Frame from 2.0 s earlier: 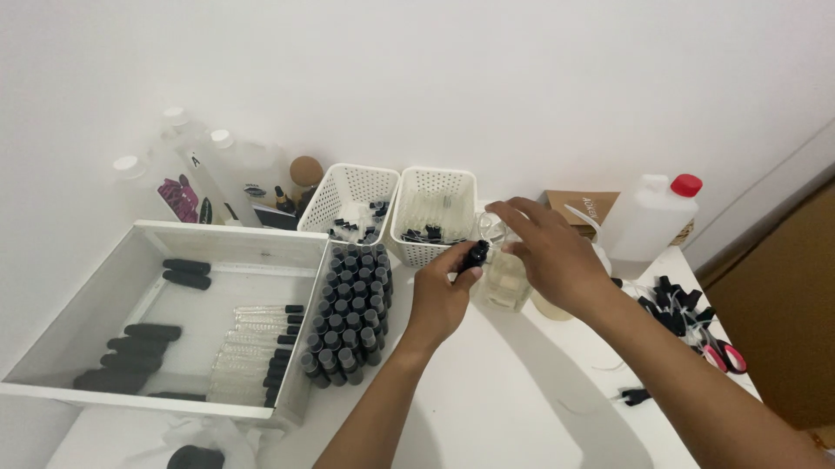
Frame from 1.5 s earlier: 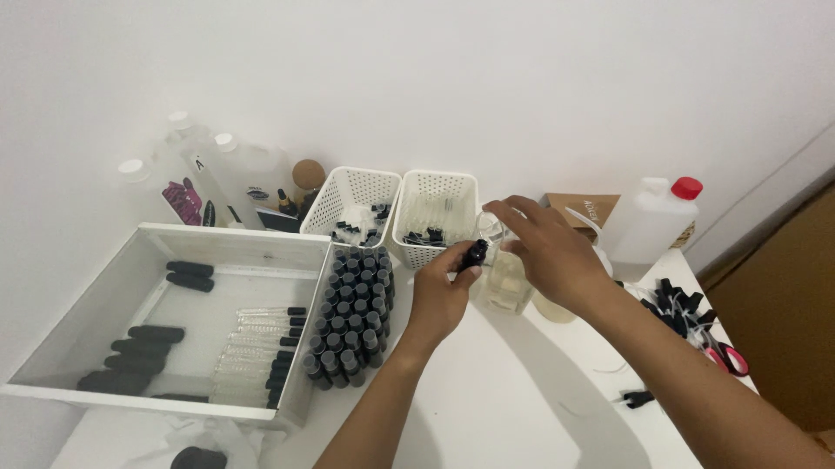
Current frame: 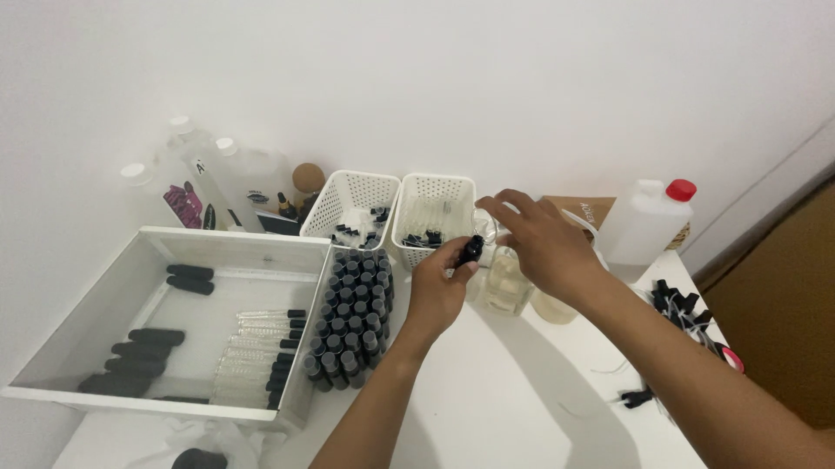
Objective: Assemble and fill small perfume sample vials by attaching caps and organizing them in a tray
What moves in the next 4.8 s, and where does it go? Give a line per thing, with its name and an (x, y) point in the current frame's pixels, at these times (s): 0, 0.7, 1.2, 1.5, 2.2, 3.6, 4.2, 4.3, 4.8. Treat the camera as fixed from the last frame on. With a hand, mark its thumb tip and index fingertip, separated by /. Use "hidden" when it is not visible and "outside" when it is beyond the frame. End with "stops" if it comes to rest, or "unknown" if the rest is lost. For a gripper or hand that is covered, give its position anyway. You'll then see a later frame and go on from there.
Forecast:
small black perfume vial: (467, 254) (465, 253) (465, 252) (465, 252) (463, 255) (439, 247) (437, 249) (440, 248) (457, 254)
small clear beaker: (485, 225) (482, 224) (480, 225) (480, 225) (480, 227) (512, 333) stops
black spray pump with dip tube: hidden hidden hidden hidden hidden (676, 322) (738, 282) (754, 262) (572, 262)
left hand: (474, 262)/(473, 239) (473, 262)/(471, 240) (471, 262)/(469, 239) (471, 260)/(469, 238) (469, 263)/(466, 240) (445, 258)/(437, 238) (443, 259)/(435, 237) (446, 260)/(439, 236) (467, 265)/(460, 241)
right hand: (510, 242)/(483, 204) (509, 240)/(480, 203) (507, 240)/(474, 203) (506, 241)/(474, 204) (506, 241)/(471, 209) (657, 321)/(672, 311) (723, 281)/(722, 270) (740, 266)/(740, 251) (571, 265)/(571, 246)

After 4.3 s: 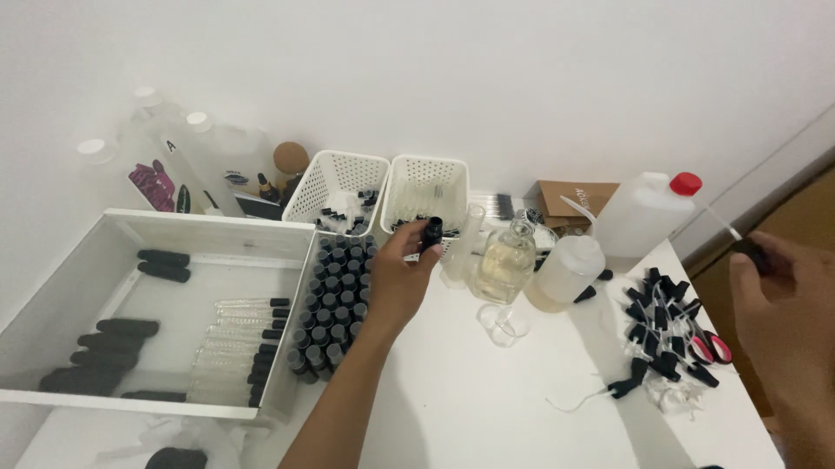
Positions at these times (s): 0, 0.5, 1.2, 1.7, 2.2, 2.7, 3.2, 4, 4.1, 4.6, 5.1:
small black perfume vial: (431, 236) (448, 242) (466, 258) (459, 256) (459, 257) (455, 248) (461, 254) (448, 257) (445, 245) (467, 220) (523, 204)
black spray pump with dip tube: (753, 253) (571, 253) (496, 243) (481, 236) (487, 229) (472, 221) (472, 219) (459, 232) (457, 220) (490, 185) (525, 173)
left hand: (437, 248)/(429, 223) (458, 254)/(452, 229) (482, 257)/(486, 235) (488, 249)/(475, 231) (479, 249)/(474, 237) (456, 235)/(471, 236) (480, 258)/(480, 254) (475, 287)/(455, 289) (474, 265)/(455, 265) (476, 264)/(451, 222) (342, 204)/(340, 199)
right hand: (738, 257)/(739, 241) (570, 257)/(571, 237) (505, 245)/(491, 232) (471, 217)/(473, 219) (469, 228)/(496, 251) (461, 222)/(468, 226) (461, 227)/(461, 225) (441, 265)/(422, 264) (437, 246)/(422, 240) (469, 195)/(456, 194) (546, 170)/(505, 202)

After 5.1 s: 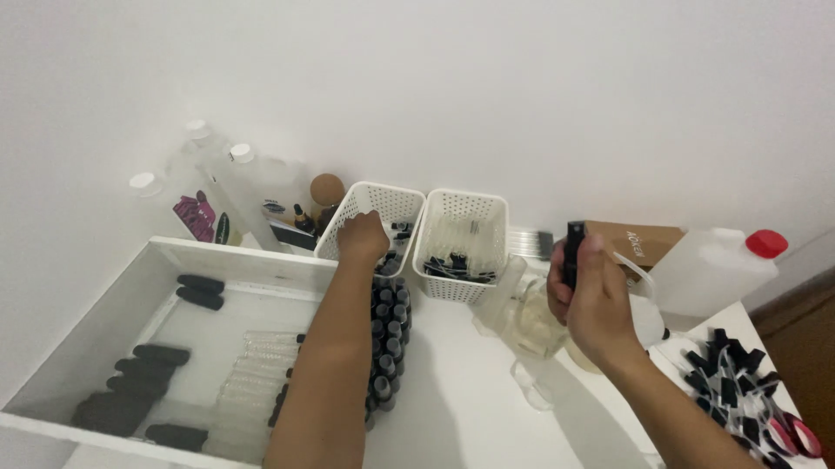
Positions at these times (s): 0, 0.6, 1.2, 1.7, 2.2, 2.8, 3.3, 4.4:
small black perfume vial: (571, 267) (559, 285) (516, 311) (467, 318) (496, 339) (380, 419) hidden (386, 420)
black spray pump with dip tube: (575, 233) (558, 242) (506, 264) (457, 284) hidden hidden hidden hidden
small clear vial cap: hidden hidden (415, 210) (450, 274) (422, 338) (390, 410) hidden (383, 409)
left hand: (376, 237)/(374, 231) (381, 229)/(381, 220) (415, 218)/(409, 203) (456, 285)/(450, 254) (504, 343)/(500, 303) (395, 421)/(400, 398) (377, 418)/(379, 394) (492, 335)/(486, 312)
right hand: (601, 234)/(551, 262) (578, 248)/(543, 251) (515, 265)/(488, 283) (470, 263)/(445, 309) (485, 295)/(492, 332) (578, 311)/(527, 312) (635, 321)/(587, 324) (544, 336)/(582, 285)

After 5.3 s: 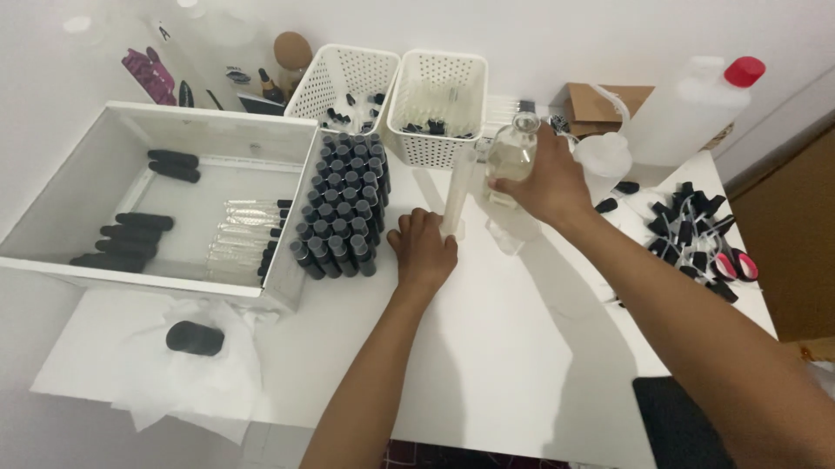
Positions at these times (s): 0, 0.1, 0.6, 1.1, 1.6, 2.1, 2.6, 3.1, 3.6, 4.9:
glass bottle of pale yellow liquid: (511, 164) (512, 160) (538, 119) (544, 142) (534, 168) (543, 167) (550, 166) stops
clear graduated cylinder: (458, 190) (455, 192) (449, 183) (453, 169) (454, 162) (455, 159) stops
left hand: (448, 240)/(440, 225) (450, 239)/(440, 225) (457, 233)/(445, 220) (462, 221)/(453, 204) stops
right hand: (495, 186)/(537, 126) (495, 183)/(538, 118) (530, 143)/(603, 68) (536, 173)/(550, 84) (517, 194)/(510, 124) (526, 191)/(511, 122) (531, 190)/(508, 118) stops

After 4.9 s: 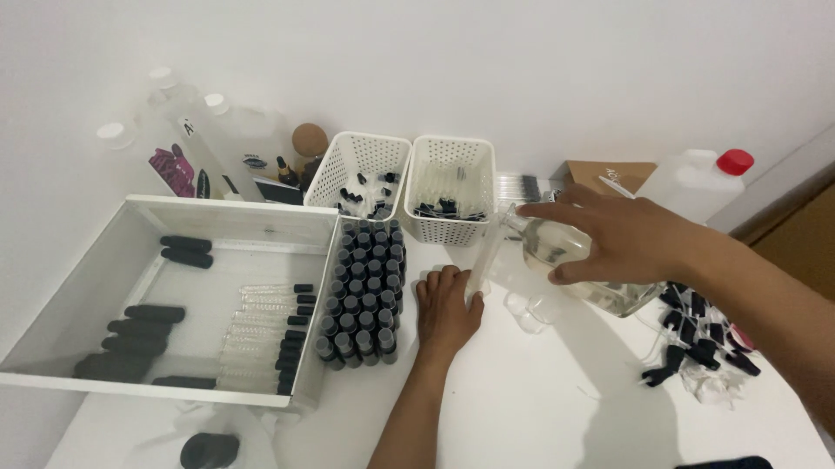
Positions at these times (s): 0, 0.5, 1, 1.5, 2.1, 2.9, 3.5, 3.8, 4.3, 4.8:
glass bottle of pale yellow liquid: (577, 261) (577, 261) (577, 263) (565, 263) (537, 241) (525, 246) stops
right hand: (555, 277)/(522, 211) (554, 278)/(523, 211) (555, 281)/(530, 213) (543, 283)/(532, 202) (518, 253)/(558, 198) (513, 261)/(540, 210) (626, 230)/(653, 203) (593, 278)/(640, 222) (605, 263)/(626, 222) (583, 279)/(598, 226)

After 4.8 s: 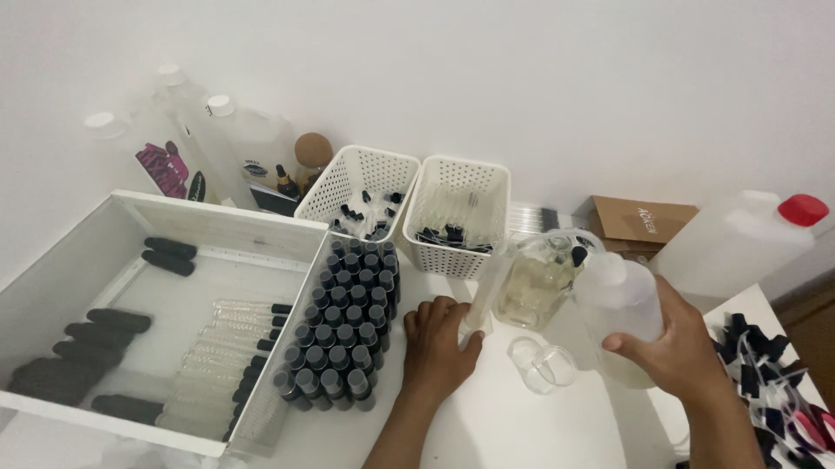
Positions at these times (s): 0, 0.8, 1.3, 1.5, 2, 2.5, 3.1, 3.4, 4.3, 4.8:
small clear beaker: (541, 365) (541, 365) (541, 365) (541, 365) (541, 365) (541, 365) (541, 365) (541, 365) (541, 365) (441, 301)
plastic squeeze wash bottle with bent spout: (622, 317) (632, 317) (641, 319) (637, 320) (636, 320) (630, 320) (631, 313) (624, 303) (619, 299) (619, 299)
left hand: (478, 336)/(469, 312) (478, 335)/(468, 311) (476, 337)/(468, 310) (474, 337)/(467, 311) (474, 337)/(467, 313) (474, 337)/(468, 313) (466, 333)/(468, 304) (449, 323)/(457, 298) (533, 388)/(508, 321) (461, 310)/(430, 285)
right hand: (605, 336)/(627, 273) (615, 330)/(639, 276) (621, 328)/(646, 277) (619, 329)/(644, 278) (619, 330)/(641, 278) (613, 330)/(636, 278) (616, 328)/(642, 270) (613, 312)/(643, 274) (529, 370)/(532, 330) (499, 288)/(522, 246)

